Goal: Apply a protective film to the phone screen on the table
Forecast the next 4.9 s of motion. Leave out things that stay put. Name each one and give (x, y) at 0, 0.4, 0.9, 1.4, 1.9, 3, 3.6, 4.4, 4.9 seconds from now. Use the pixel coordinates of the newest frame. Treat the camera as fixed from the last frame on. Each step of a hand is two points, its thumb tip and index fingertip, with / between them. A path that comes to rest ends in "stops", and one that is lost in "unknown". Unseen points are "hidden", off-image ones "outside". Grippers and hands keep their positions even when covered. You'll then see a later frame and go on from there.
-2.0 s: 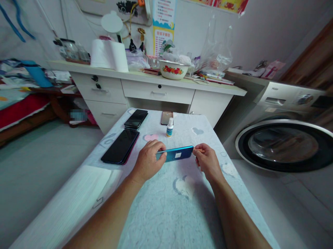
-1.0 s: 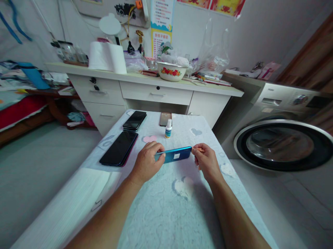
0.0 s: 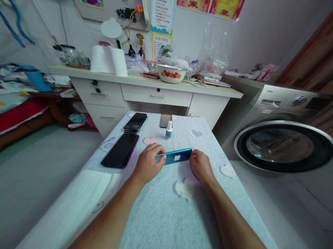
blue-backed smartphone with black screen: (175, 156) (174, 157) (175, 162) (175, 164) (173, 163) (172, 164) (173, 165) (170, 166) (171, 167)
left hand: (163, 156)/(164, 156) (163, 158)/(163, 159) (163, 167)/(165, 167) (159, 170)/(167, 156) (159, 170)/(162, 152) (155, 160)/(162, 149) (156, 158)/(161, 148) (156, 158)/(164, 147) (157, 159)/(164, 148)
right hand: (194, 157)/(190, 158) (193, 153)/(192, 153) (193, 147)/(194, 150) (190, 150)/(190, 152) (189, 156)/(188, 157) (186, 162)/(183, 163) (188, 165)/(186, 165) (183, 175)/(181, 175) (181, 166)/(177, 168)

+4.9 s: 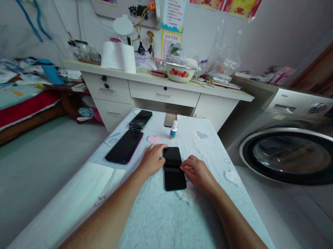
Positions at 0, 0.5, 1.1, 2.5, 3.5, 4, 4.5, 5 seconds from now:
right hand: (185, 168)/(181, 170) (187, 185)/(185, 186) (180, 161)/(179, 161) (180, 151)/(178, 151) (178, 152)/(176, 152) (176, 146)/(174, 147) (173, 147)/(170, 148) (180, 147)/(177, 147)

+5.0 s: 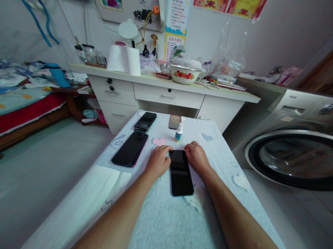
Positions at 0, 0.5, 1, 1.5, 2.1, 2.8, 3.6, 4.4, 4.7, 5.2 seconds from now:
right hand: (187, 150)/(184, 150) (179, 149)/(176, 151) (178, 151)/(173, 152) (186, 150)/(182, 151) (175, 150)/(172, 152) (175, 152)/(169, 153) (174, 154)/(169, 156) (173, 155)/(169, 158) (175, 151)/(171, 152) (173, 153)/(168, 153)

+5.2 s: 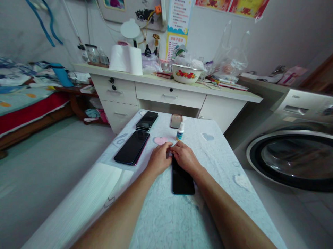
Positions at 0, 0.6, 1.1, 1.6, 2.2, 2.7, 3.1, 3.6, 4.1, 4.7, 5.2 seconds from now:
right hand: (175, 152)/(169, 152) (180, 149)/(176, 150) (175, 156)/(171, 158) (182, 150)/(179, 152) (181, 150)/(177, 152) (175, 157)/(172, 160) (182, 152)/(178, 154) (188, 149)/(185, 151) (180, 154)/(176, 156) (177, 158)/(173, 161) (185, 152)/(182, 153)

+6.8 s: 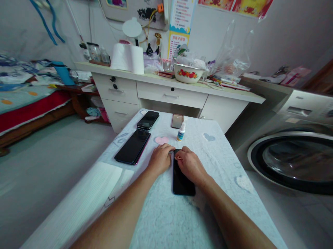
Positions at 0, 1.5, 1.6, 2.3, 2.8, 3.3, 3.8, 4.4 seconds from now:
right hand: (180, 158)/(176, 160) (182, 158)/(177, 160) (180, 159)/(176, 161) (179, 159)/(176, 161) (187, 155)/(184, 157) (192, 155)/(188, 156) (186, 160)/(182, 161) (182, 162)/(176, 162)

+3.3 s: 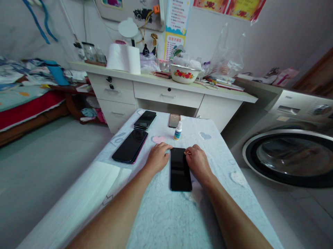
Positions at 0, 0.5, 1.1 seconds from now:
right hand: (188, 153)/(185, 154) (182, 157)/(178, 159) (178, 159)/(173, 160)

